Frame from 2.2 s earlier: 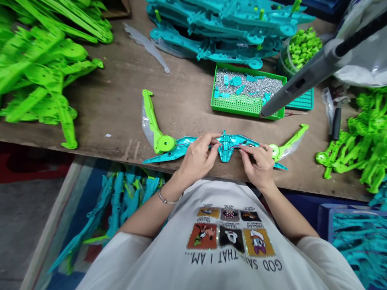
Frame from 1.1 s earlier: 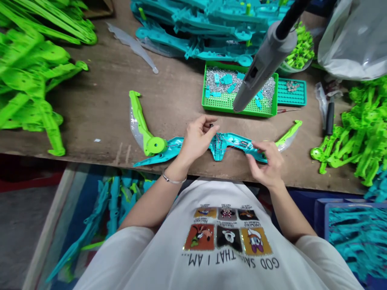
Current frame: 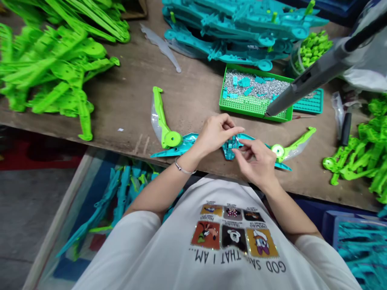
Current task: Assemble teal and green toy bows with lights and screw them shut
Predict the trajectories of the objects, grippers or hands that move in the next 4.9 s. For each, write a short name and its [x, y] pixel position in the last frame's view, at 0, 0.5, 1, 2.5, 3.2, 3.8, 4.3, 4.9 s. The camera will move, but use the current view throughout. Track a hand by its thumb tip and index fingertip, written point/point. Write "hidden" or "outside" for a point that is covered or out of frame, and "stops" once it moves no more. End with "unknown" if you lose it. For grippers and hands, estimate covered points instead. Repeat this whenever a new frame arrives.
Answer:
left hand: [245, 130]/[235, 131] [211, 142]/[219, 129] [241, 140]/[246, 134] [239, 139]/[241, 135] [236, 137]/[238, 137] [231, 145]/[233, 145] [239, 148]/[239, 149] [241, 144]/[239, 145]
right hand: [239, 150]/[240, 141] [242, 142]/[239, 139] [255, 147]/[253, 134] [243, 136]/[239, 137] [237, 153]/[226, 145] [249, 147]/[245, 142] [245, 133]/[239, 130] [245, 142]/[241, 140]

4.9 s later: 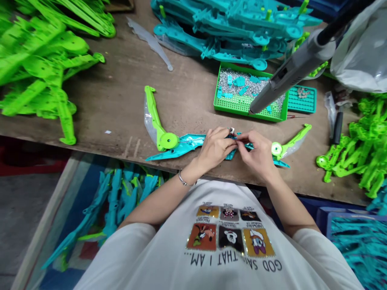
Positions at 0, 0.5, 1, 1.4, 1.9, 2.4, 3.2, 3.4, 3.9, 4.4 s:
left hand: [237, 145]/[235, 146] [233, 140]/[232, 132] [236, 142]/[237, 142] [236, 140]/[236, 141] [237, 139]/[236, 140] [238, 141]/[237, 142] [241, 140]/[242, 140] [240, 140]/[240, 142] [237, 142]/[239, 143] [238, 138]/[239, 138]
right hand: [241, 142]/[237, 141] [243, 140]/[236, 140] [247, 141]/[247, 138] [261, 143]/[259, 141] [246, 146]/[242, 141] [243, 141]/[238, 139] [252, 143]/[244, 141] [250, 142]/[242, 137] [246, 142]/[239, 141] [247, 141]/[240, 134]

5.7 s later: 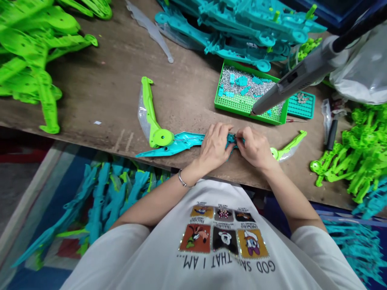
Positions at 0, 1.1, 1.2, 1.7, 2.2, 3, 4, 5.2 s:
left hand: [231, 142]/[233, 129] [233, 143]/[231, 130] [232, 143]/[231, 129] [233, 142]/[236, 131] [235, 143]/[241, 137] [235, 142]/[239, 141] [236, 141]/[238, 128] [226, 158]/[233, 152]
right hand: [240, 138]/[237, 138] [232, 133]/[234, 133] [233, 134]/[234, 132] [238, 138]/[236, 131] [256, 147]/[253, 140] [248, 153]/[240, 151] [250, 152]/[240, 148] [242, 151]/[235, 144]

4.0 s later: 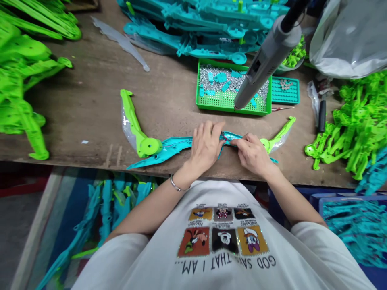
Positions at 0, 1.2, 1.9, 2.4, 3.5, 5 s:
left hand: [224, 138]/[224, 125] [217, 156]/[224, 149] [213, 150]/[223, 146] [217, 149]/[221, 144] [210, 144]/[213, 134] [222, 159]/[230, 144]
right hand: [240, 147]/[231, 144] [232, 147]/[225, 142] [232, 147]/[224, 142] [233, 147]/[225, 141] [232, 147]/[225, 141] [257, 147]/[249, 138]

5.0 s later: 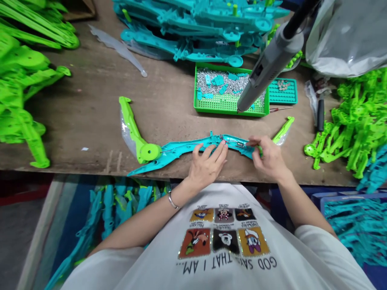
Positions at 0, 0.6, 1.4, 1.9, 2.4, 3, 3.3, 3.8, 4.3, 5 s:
teal bow body with green limbs: [215, 143] [216, 143] [215, 143] [215, 144] [214, 143] [215, 144] [213, 148] stops
teal bow cover shell: hidden hidden hidden hidden hidden outside [300, 167] [277, 152] [236, 148] [225, 137]
right hand: [257, 149]/[248, 140] [245, 156]/[236, 151] [225, 21]/[226, 17] [214, 9]/[226, 16] unknown

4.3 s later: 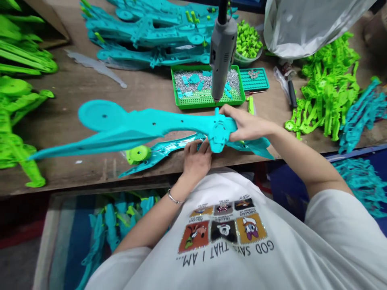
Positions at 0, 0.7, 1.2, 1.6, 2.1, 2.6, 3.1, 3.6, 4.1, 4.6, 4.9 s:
teal bow body with green limbs: [200, 142] [200, 142] [200, 145] [200, 150] [197, 152] [197, 150] [201, 148] stops
teal bow cover shell: [218, 130] [209, 126] [206, 137] [203, 140] [203, 141] [196, 145] [201, 144] stops
left hand: [209, 153]/[215, 143] [210, 155]/[217, 142] [212, 156]/[218, 144] [218, 160]/[217, 146] [201, 167]/[210, 160] [137, 153]/[131, 140] [205, 142]/[203, 130] [206, 141]/[203, 130] [205, 141]/[204, 129] [206, 140]/[205, 131] [209, 139]/[209, 128]
right hand: [229, 138]/[220, 121] [216, 136]/[203, 121] [215, 141]/[200, 128] [211, 142]/[198, 131] [209, 144]/[197, 133] [210, 148]/[199, 130] [244, 143]/[242, 128] [256, 143]/[251, 130] [251, 156]/[256, 135] [252, 153]/[256, 150] [251, 154]/[254, 148]

